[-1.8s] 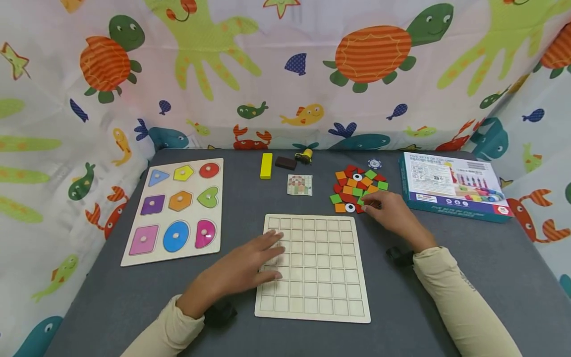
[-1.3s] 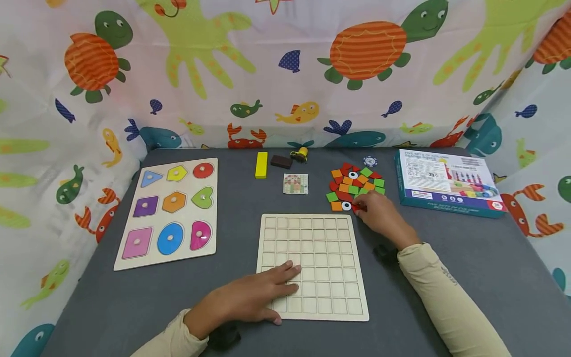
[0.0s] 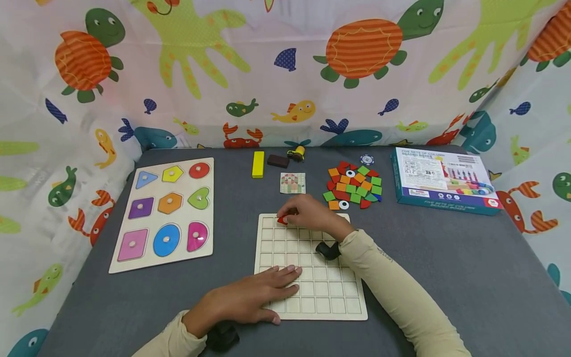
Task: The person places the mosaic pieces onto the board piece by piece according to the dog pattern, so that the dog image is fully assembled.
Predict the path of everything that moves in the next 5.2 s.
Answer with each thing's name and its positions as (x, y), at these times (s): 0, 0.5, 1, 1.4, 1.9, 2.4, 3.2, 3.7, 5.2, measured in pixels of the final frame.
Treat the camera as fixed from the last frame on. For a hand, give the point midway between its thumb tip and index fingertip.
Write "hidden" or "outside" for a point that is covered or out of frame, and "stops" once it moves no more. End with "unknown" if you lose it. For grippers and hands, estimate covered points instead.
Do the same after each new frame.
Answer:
orange square tile: (334, 205) (334, 205) (334, 205) (334, 205) (332, 206) (301, 210) (291, 222) stops
red quarter-circle tile: (339, 195) (339, 195) hidden hidden hidden hidden hidden (338, 195) (307, 217)
right hand: (285, 217) (280, 222) (311, 206) (334, 203) (330, 204) (302, 206) (303, 208) (334, 193) (308, 213)

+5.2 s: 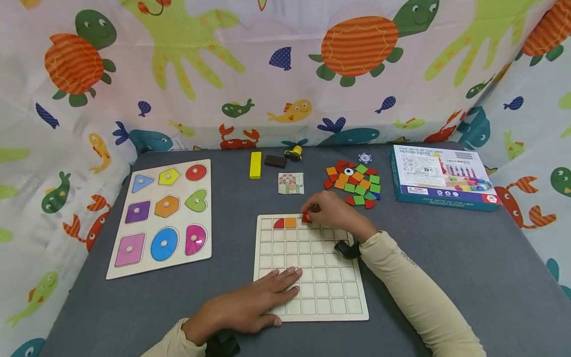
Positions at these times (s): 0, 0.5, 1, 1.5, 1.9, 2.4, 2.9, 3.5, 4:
red quarter-circle tile: (350, 200) (350, 200) (350, 200) (350, 200) (349, 199) (347, 197) (312, 203) (275, 227) (265, 237)
right hand: (307, 214) (300, 221) (325, 202) (358, 195) (350, 198) (346, 195) (314, 202) (276, 221) (266, 233)

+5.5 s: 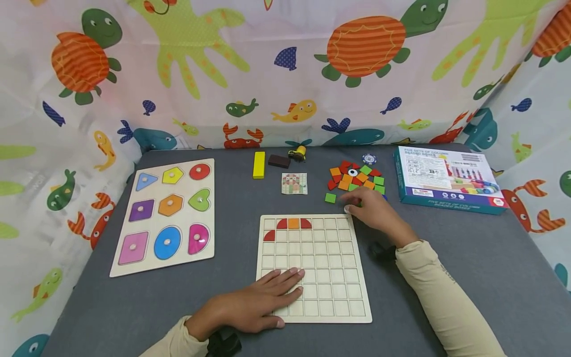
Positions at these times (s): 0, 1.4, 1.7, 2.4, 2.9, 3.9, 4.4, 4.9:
round white eye tile: (348, 209) (332, 211) (313, 217) (282, 235) stops
right hand: (344, 203) (332, 209) (314, 214) (284, 232) (282, 233) (323, 206) (352, 184) (361, 171)

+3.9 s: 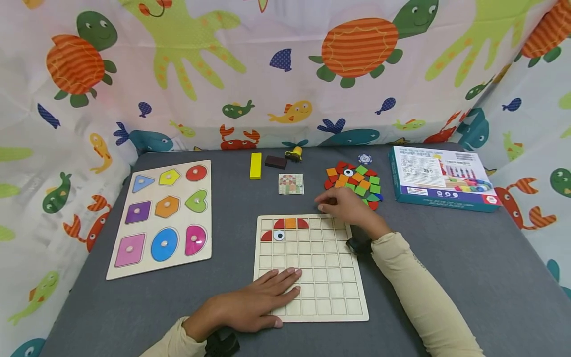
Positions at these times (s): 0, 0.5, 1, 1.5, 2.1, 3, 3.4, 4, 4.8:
red triangle tile: hidden hidden (353, 168) (350, 165) (356, 166) (327, 190) (307, 215) (289, 235) (291, 236)
right hand: (319, 205) (348, 184) (356, 171) (349, 165) (357, 167) (329, 191) (309, 215) (289, 233) (296, 224)

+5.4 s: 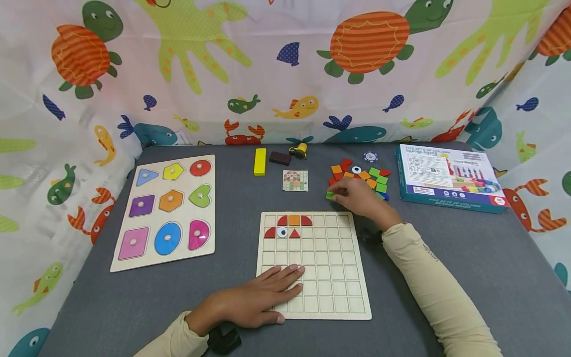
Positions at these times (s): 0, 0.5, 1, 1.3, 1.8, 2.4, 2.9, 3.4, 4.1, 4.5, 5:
round white eye tile: (356, 170) (356, 170) (356, 170) (356, 171) (356, 171) (348, 173) (347, 176) (342, 181) (326, 205) (312, 225) (307, 232)
right hand: (332, 195) (342, 191) (334, 183) (340, 176) (356, 170) (349, 171) (348, 175) (343, 179) (327, 202) (313, 222) (307, 230)

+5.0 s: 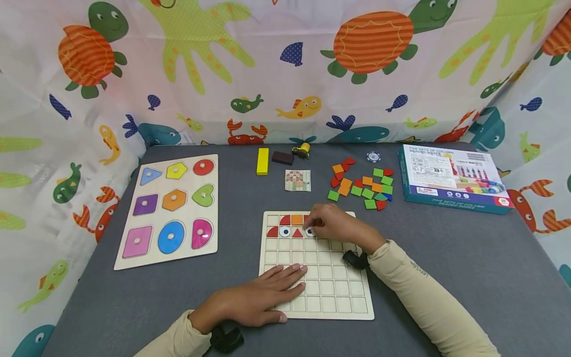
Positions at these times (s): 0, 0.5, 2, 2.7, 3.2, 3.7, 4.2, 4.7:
green square tile: (333, 195) (333, 195) (333, 195) (332, 196) (326, 201) (326, 202) (328, 199) (310, 205)
right hand: (309, 229) (308, 229) (332, 184) (334, 193) (325, 199) (326, 201) (327, 198) (311, 204)

